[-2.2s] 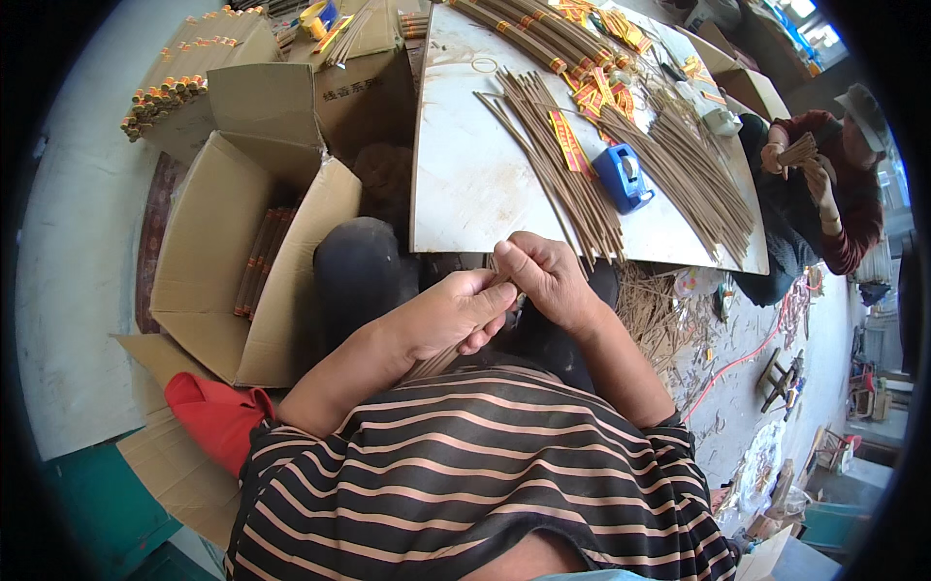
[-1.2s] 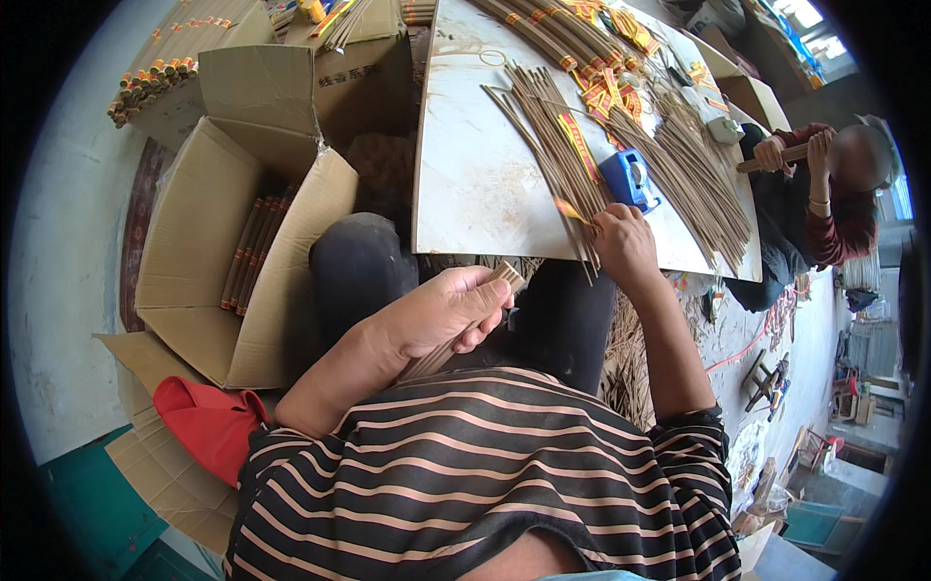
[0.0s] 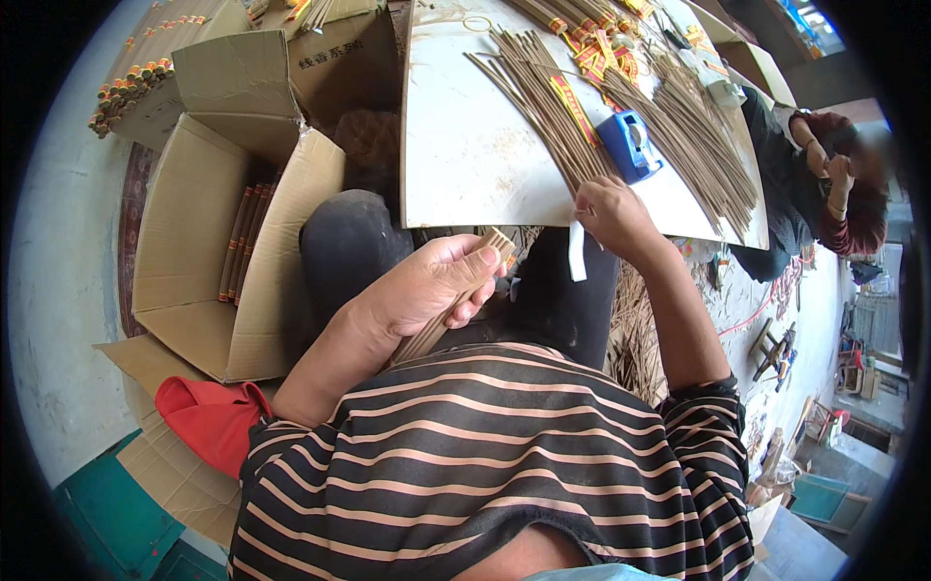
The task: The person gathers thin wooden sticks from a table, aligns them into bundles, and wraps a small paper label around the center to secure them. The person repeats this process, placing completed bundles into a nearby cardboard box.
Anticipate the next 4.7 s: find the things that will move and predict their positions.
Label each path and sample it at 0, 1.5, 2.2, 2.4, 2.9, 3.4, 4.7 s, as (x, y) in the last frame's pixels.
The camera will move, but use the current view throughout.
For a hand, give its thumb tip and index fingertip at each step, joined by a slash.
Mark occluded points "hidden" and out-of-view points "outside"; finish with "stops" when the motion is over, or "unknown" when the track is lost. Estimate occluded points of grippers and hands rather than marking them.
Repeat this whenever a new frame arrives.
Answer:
banded bundle of thin brown sticks: (441, 317) (449, 347) (457, 352) (459, 355) (464, 357) (487, 336) (518, 347)
red and yellow paper label: (577, 250) (565, 340) (572, 358) (575, 357) (574, 353) (558, 300) (566, 327)
left hand: (497, 246)/(502, 273) (526, 282)/(521, 291) (538, 310)/(533, 294) (537, 298)/(534, 300) (522, 275)/(529, 310) (527, 279)/(532, 301) (566, 318)/(536, 253)
right hand: (584, 208)/(587, 203) (540, 284)/(540, 293) (526, 292)/(540, 306) (527, 291)/(541, 307) (527, 295)/(544, 307) (527, 291)/(548, 281) (561, 333)/(546, 307)

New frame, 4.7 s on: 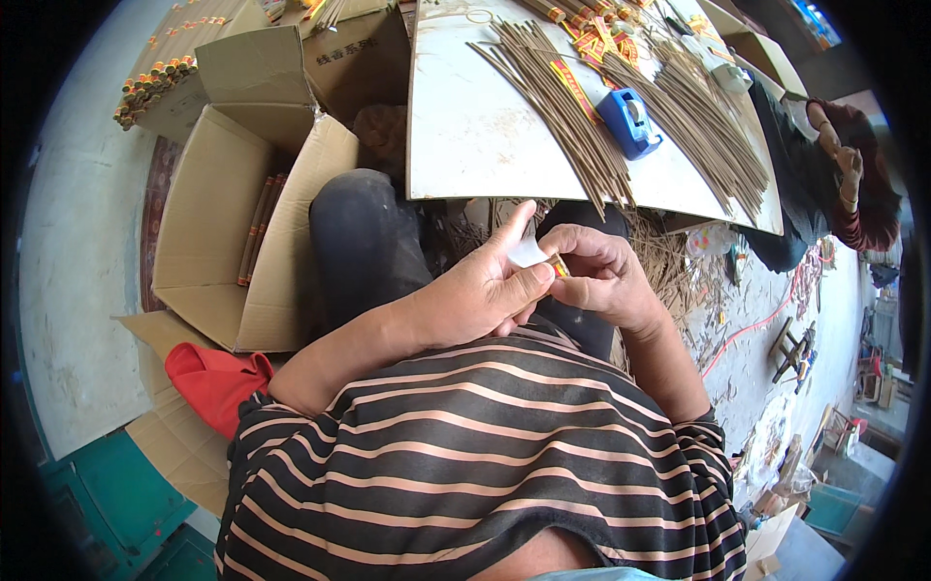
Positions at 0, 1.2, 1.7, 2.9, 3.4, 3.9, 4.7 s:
banded bundle of thin brown sticks: (509, 302) (508, 323) (498, 290) (481, 295) (492, 304) (519, 295) (509, 277)
red and yellow paper label: (541, 257) (555, 307) (538, 254) (533, 252) (549, 248) (552, 265) (541, 254)
left hand: (553, 266)/(531, 215) (559, 275)/(572, 257) (532, 248)/(528, 230) (517, 228)/(539, 260) (543, 250)/(544, 267) (547, 267)/(547, 291) (544, 260)/(539, 277)
right hand: (552, 285)/(537, 262) (569, 294)/(562, 298) (533, 272)/(539, 275) (531, 268)/(544, 249) (533, 277)/(551, 253) (541, 292)/(559, 270) (643, 135)/(642, 137)

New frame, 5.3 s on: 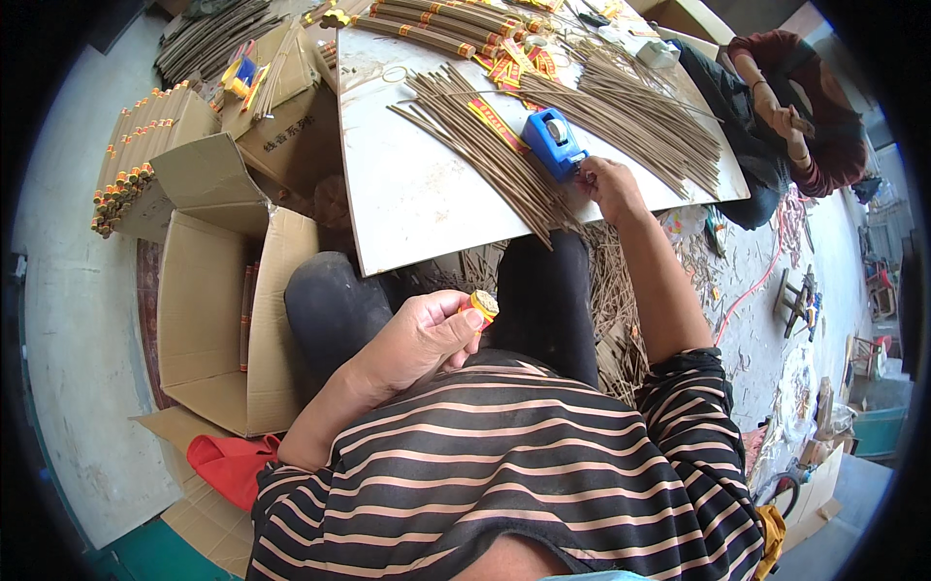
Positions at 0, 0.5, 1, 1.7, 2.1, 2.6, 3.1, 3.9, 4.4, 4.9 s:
banded bundle of thin brown sticks: (454, 337) (422, 347) (410, 342) (431, 323) (429, 322) (403, 361) (413, 349) (384, 348) (351, 152) (355, 148)
red and yellow paper label: (482, 308) (460, 285) (443, 282) (453, 283) (453, 282) (439, 288) (446, 295) (406, 277) (270, 91) hidden
left hand: (482, 311)/(486, 326) (464, 289)/(467, 305) (462, 301)/(458, 294) (468, 307)/(457, 294) (466, 307)/(456, 296) (455, 315)/(459, 291) (423, 272)/(461, 292) (354, 247)/(442, 202) (340, 46)/(304, 49) outside
right hand: (583, 162)/(581, 167) (589, 164)/(585, 170) (469, 306)/(472, 307) (455, 297)/(472, 300) (456, 296)/(481, 295) (446, 303)/(471, 289) (452, 307)/(456, 274) (500, 247)/(484, 225) (542, 225)/(532, 219) (464, 270)/(468, 215)

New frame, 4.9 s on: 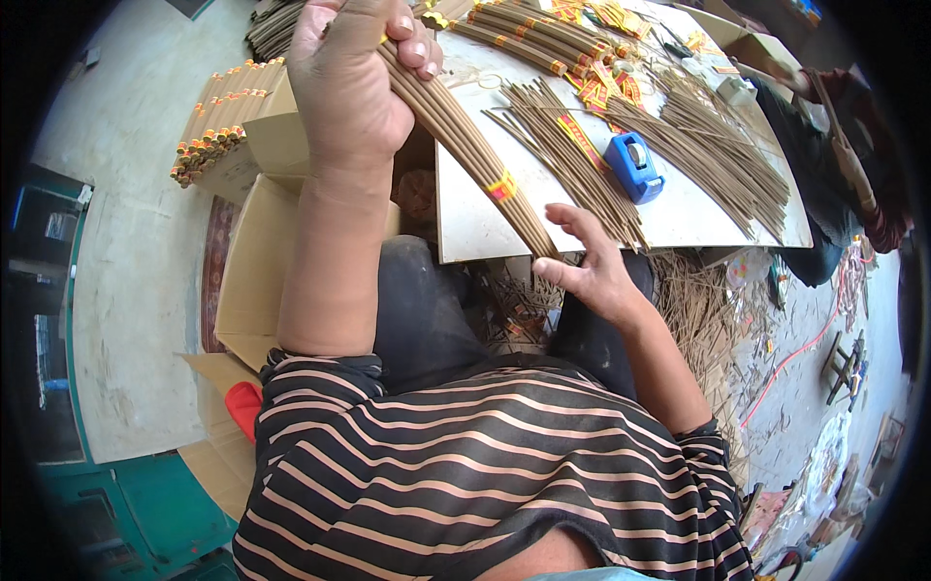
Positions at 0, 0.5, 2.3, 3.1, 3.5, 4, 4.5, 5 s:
banded bundle of thin brown sticks: (458, 138) (446, 192) (424, 269) (428, 281) (430, 294) (442, 278) (395, 226) (386, 233)
red and yellow paper label: hidden hidden (373, 125) (424, 110) (444, 121) (476, 105) (284, 71) (273, 106)
left hand: outside (376, 51)/(370, 61) (412, 202)/(449, 207) (408, 243)/(456, 265) (418, 262)/(446, 290) (430, 260)/(452, 288) (431, 237)/(411, 231) (405, 207)/(390, 202)
right hand: (537, 270)/(547, 221) (496, 300)/(510, 292) (456, 377)/(399, 269) (453, 294)/(459, 154) (454, 286)/(446, 145) (471, 278)/(455, 127) (417, 333)/(424, 293) (418, 319)/(425, 314)

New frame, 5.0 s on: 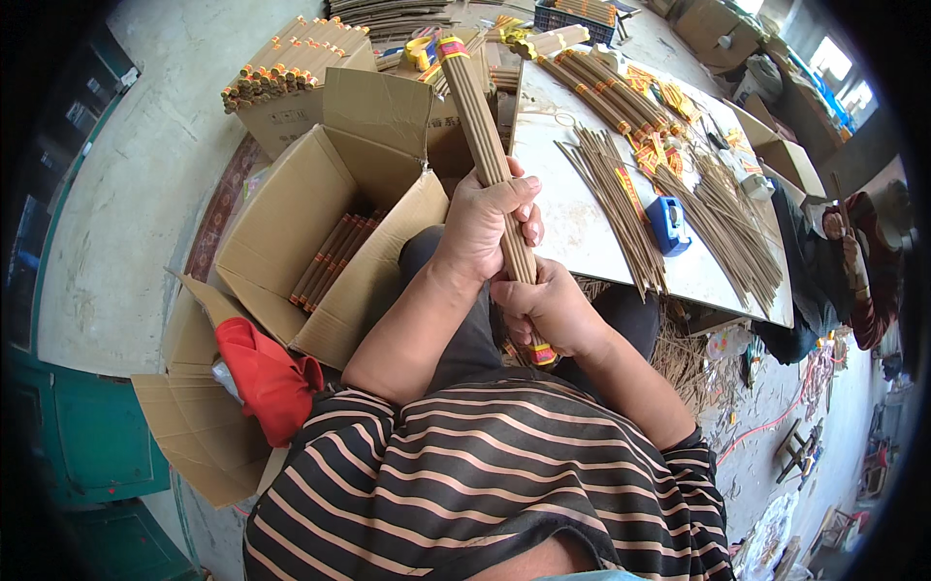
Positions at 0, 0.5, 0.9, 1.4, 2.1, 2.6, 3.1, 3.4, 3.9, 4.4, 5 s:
banded bundle of thin brown sticks: (499, 200) (494, 203) (553, 196) (535, 110) (528, 99) (336, 222) (372, 287) hidden hidden hidden hidden
red and yellow paper label: (451, 49) (438, 55) (515, 61) outside outside (359, 153) hidden hidden hidden hidden hidden
left hand: (534, 183)/(515, 176) (515, 156)/(507, 162) (501, 170)/(491, 111) (578, 111)/(558, 115) (568, 106)/(545, 98) (354, 205)/(349, 209) (396, 277)/(394, 269) (350, 223)/(351, 220) (532, 155)/(535, 154) (584, 203)/(586, 204) (581, 204)/(585, 205)
right hand: (496, 288)/(499, 286) (492, 298)/(492, 285) (537, 265)/(527, 266) (530, 228)/(554, 183) (512, 219)/(522, 182) (570, 252)/(568, 244) (570, 271)/(574, 268) (570, 271)/(572, 267) (688, 262)/(690, 255) (627, 243)/(642, 224) (705, 265)/(723, 241)

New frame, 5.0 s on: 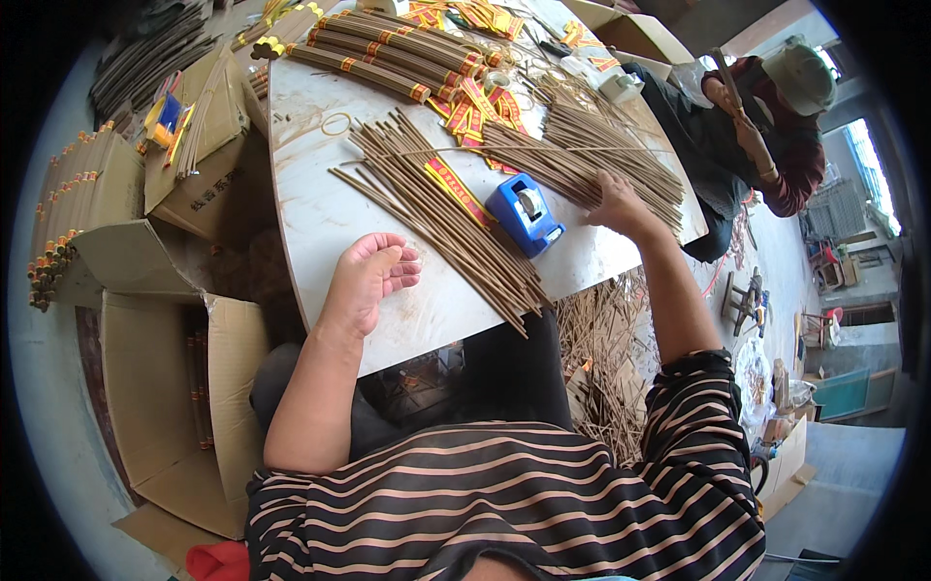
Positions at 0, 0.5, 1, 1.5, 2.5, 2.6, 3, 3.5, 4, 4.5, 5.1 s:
bunch of loose thin brown sticks: (570, 171) (576, 175) (585, 174) (606, 148) (503, 189) (433, 243) (320, 121) (343, 182) (343, 181) (275, 225) (326, 256)
left hand: (397, 249)/(402, 243) (405, 247)/(411, 246) (407, 249)/(414, 246) (409, 248)/(416, 246) (417, 247)/(436, 219) (393, 257)/(426, 204) (390, 143)/(369, 126) (387, 209)/(373, 188) (383, 206)/(378, 188) (220, 152)/(241, 181) (316, 219)/(310, 217)
right hand: (586, 221)/(599, 177) (578, 212)/(596, 190) (597, 199)/(604, 189) (615, 180)/(623, 167) (507, 229)/(490, 218) (450, 291)/(436, 275) (314, 315)/(311, 271) (324, 280)/(319, 250) (322, 267)/(314, 243) (328, 315)/(340, 298) (377, 340)/(401, 326)

